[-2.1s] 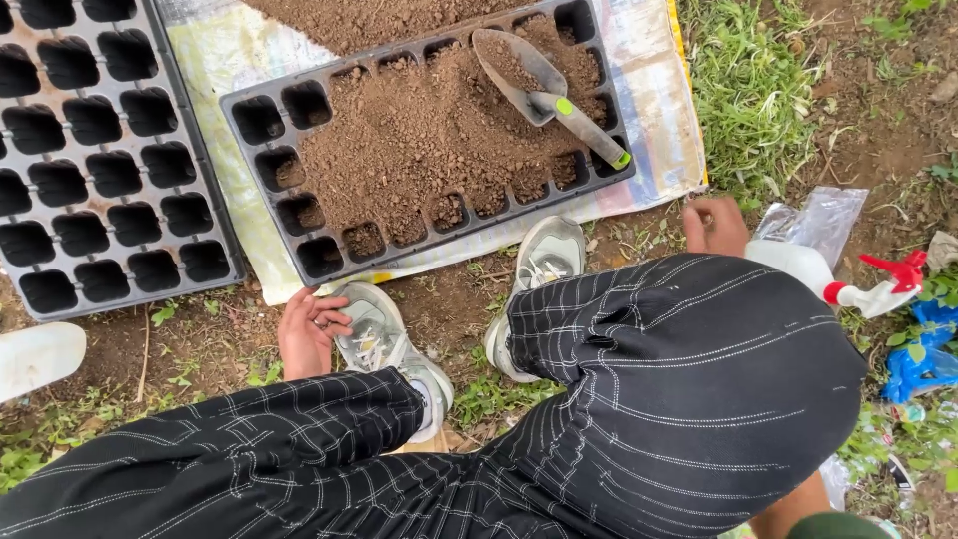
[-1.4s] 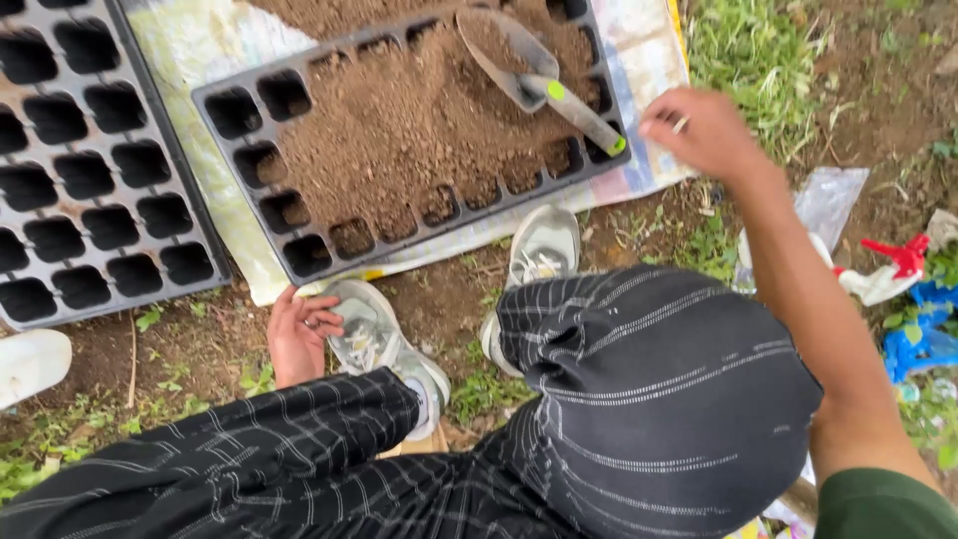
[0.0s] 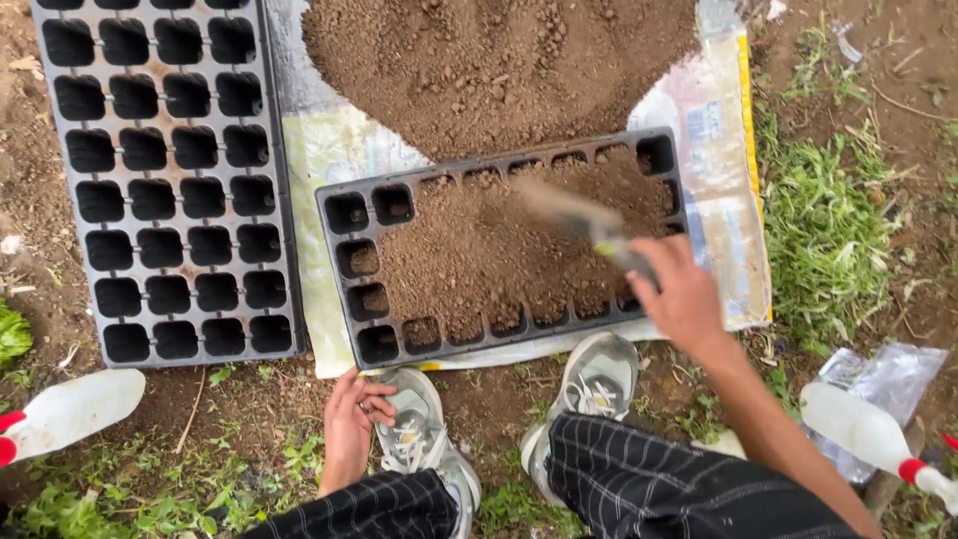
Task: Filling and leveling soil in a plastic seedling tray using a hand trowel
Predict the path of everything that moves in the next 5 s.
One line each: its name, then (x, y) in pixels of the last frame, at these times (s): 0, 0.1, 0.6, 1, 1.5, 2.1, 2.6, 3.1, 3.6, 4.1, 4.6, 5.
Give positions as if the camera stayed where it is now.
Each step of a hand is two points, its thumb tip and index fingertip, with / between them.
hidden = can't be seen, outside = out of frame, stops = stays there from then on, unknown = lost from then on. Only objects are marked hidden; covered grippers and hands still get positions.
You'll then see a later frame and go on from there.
gray hand trowel with green-accented handle: (590, 234) (636, 163) (539, 10) outside (691, 217) (679, 294) (645, 307) (658, 286) (651, 278) (658, 266) (723, 209) (698, 220)
left hand: (357, 387)/(357, 360) (355, 388)/(354, 362) (358, 392)/(359, 368) (358, 385)/(359, 359) (365, 386)/(367, 366) (366, 405)/(367, 383) (367, 407)/(366, 385) (367, 405)/(367, 385) (366, 404)/(367, 384) stops
right hand: (634, 272)/(629, 245) (676, 204)/(685, 172) (548, 45)/(548, 18) (581, 31)/outside (720, 290)/(723, 250) (703, 364)/(712, 324) (680, 368)/(688, 327) (694, 342)/(693, 305) (689, 337)/(689, 303) (693, 305)/(691, 275) (735, 289)/(753, 250) (722, 278)/(733, 242)

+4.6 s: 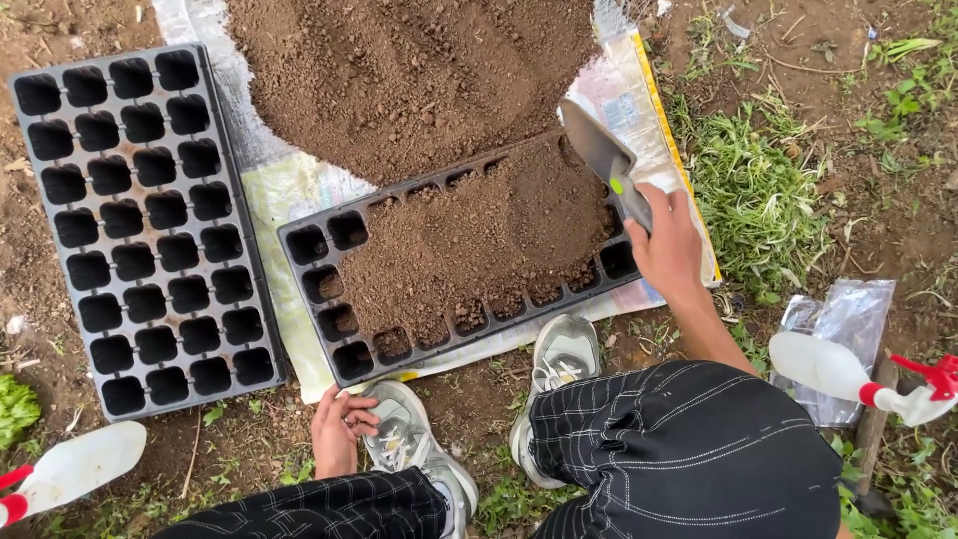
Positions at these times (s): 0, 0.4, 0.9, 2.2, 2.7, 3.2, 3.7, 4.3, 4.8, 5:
gray hand trowel with green-accented handle: (614, 168) (600, 183) (636, 215) (603, 161) (625, 160) (621, 271) (561, 272) (436, 247) (392, 246) (384, 251)
right hand: (636, 233)/(640, 195) (628, 228)/(627, 194) (625, 271)/(641, 233) (615, 228)/(617, 189) (644, 227)/(649, 183) (653, 329)/(642, 287) (571, 332)/(572, 293) (466, 299)/(458, 262) (436, 292)/(422, 260) (428, 295)/(407, 264)

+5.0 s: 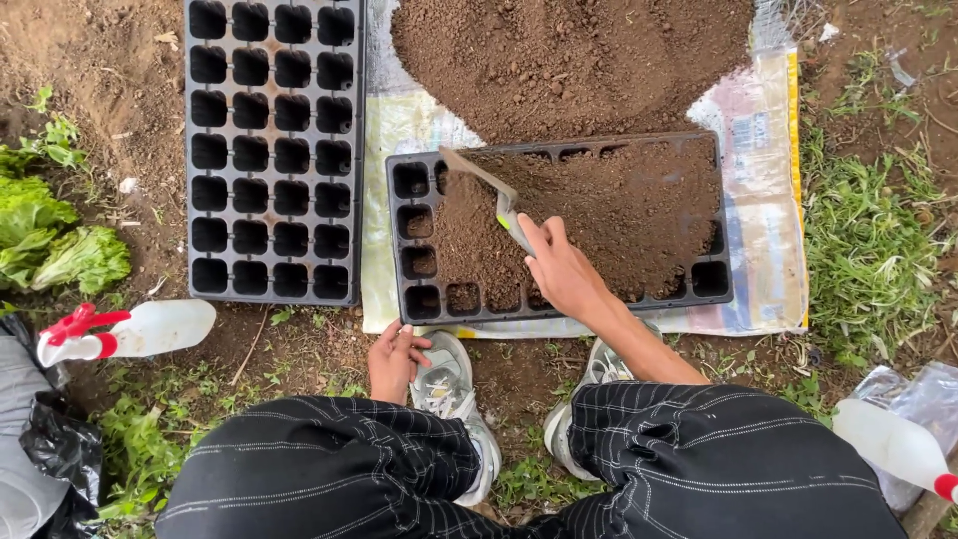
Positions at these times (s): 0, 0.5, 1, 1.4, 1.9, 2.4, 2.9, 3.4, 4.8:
gray hand trowel with green-accented handle: (498, 201) (565, 199) (529, 208) (592, 185) (608, 186) (650, 190) (636, 202) (600, 200) (512, 262)
right hand: (529, 254)/(517, 219) (605, 253)/(607, 219) (564, 267)/(564, 231) (615, 241)/(624, 206) (632, 242)/(642, 207) (658, 248)/(668, 214) (632, 260)/(645, 225) (602, 261)/(607, 228) (568, 296)/(549, 267)

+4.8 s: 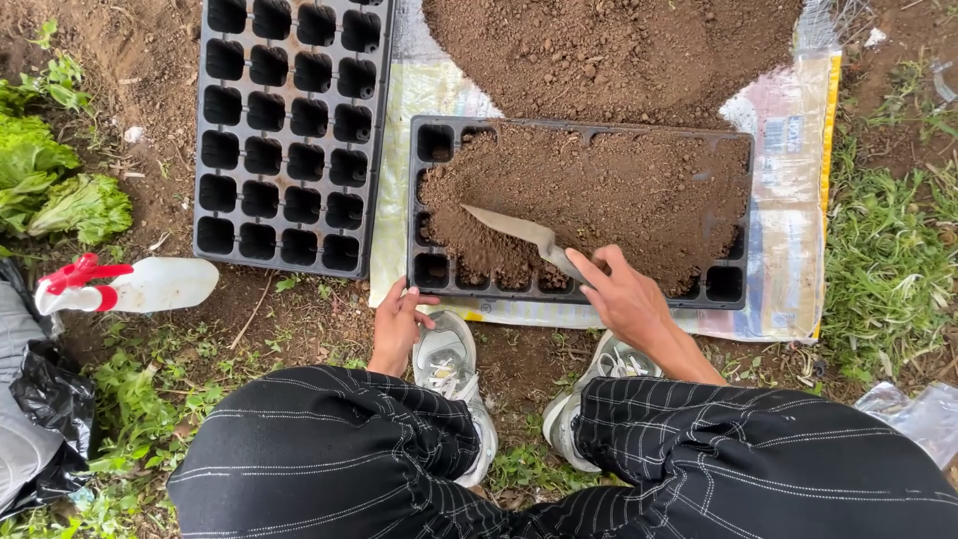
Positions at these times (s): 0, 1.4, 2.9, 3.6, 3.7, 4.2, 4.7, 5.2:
gray hand trowel with green-accented handle: (536, 243) (616, 278) (504, 157) (499, 159) (515, 172) (488, 189) (494, 210) (525, 190)
right hand: (590, 282)/(575, 252) (651, 326)/(640, 289) (557, 209)/(549, 178) (539, 218)/(536, 184) (553, 238)/(546, 201) (537, 217)/(520, 193) (545, 227)/(529, 205) (572, 224)/(560, 192)

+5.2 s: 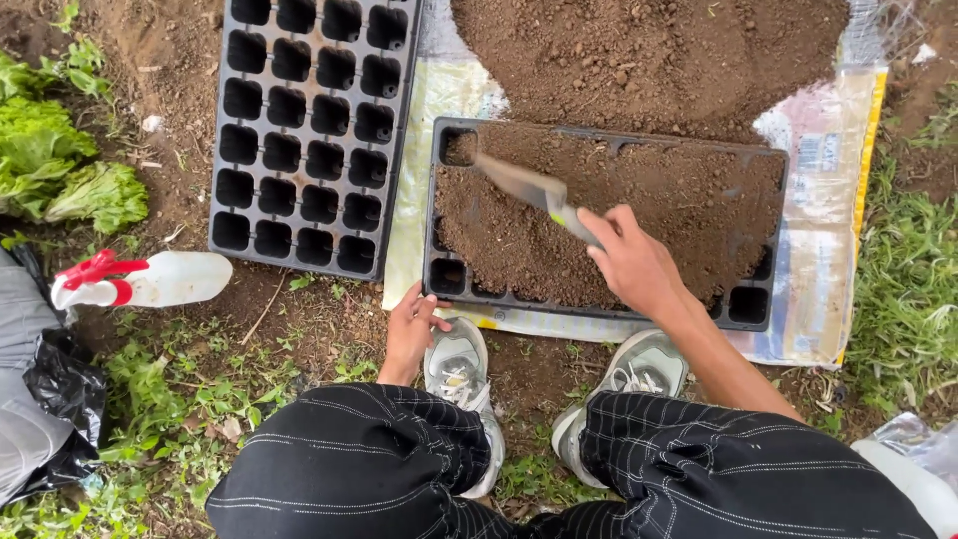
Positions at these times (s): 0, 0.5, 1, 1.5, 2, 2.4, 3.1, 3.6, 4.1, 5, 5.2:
gray hand trowel with green-accented handle: (546, 201) (587, 190) (638, 166) (704, 135) (720, 125) (717, 215) (753, 159) (734, 191) (611, 232) (490, 245) (489, 254)
right hand: (593, 238)/(583, 205) (633, 227)/(624, 200) (673, 210)/(671, 179) (712, 207)/(712, 176) (742, 195)/(748, 161) (754, 249)/(752, 214) (777, 220)/(792, 181) (722, 257)/(731, 228) (627, 299)/(633, 266) (535, 285)/(520, 253) (539, 284)/(522, 259)

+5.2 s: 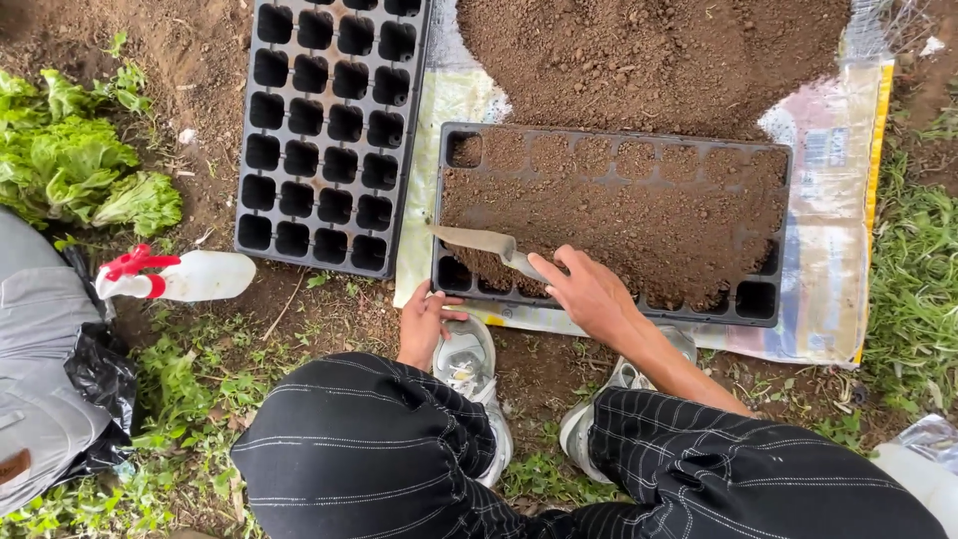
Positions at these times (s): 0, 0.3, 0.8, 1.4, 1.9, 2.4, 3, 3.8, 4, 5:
gray hand trowel with green-accented handle: (503, 252) (562, 207) (501, 240) (519, 244) (513, 246) (544, 212) (474, 235) (722, 299) (670, 267) (711, 226)
right hand: (552, 280)/(535, 256) (599, 260)/(600, 226) (544, 281)/(530, 247) (578, 280)/(567, 252) (548, 288)/(539, 258) (591, 268)/(589, 235) (527, 268)/(514, 240) (711, 354)/(721, 326) (663, 324)/(671, 295) (695, 283)/(708, 257)

